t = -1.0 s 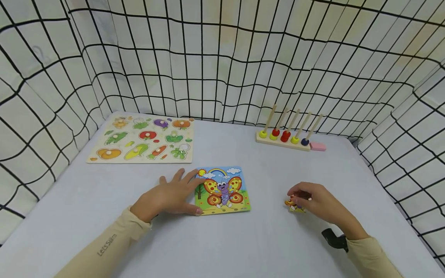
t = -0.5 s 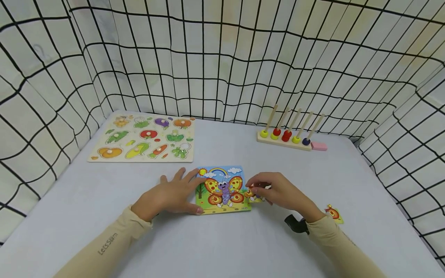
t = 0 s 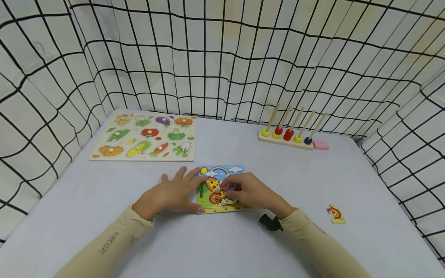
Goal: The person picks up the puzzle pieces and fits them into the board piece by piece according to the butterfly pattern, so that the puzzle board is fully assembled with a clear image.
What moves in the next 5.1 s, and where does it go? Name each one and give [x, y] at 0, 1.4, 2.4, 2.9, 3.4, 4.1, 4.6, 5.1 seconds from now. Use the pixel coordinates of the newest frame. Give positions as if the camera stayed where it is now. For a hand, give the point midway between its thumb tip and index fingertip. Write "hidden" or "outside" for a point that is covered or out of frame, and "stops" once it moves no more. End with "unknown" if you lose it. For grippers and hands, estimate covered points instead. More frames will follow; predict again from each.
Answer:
orange butterfly wing puzzle piece: [336, 215] [336, 215] [336, 215] [335, 213] [336, 214] [335, 213] [306, 200] hidden
right hand: [215, 192] [233, 193] [319, 204] [324, 212] [325, 212] [323, 211] [293, 197] unknown

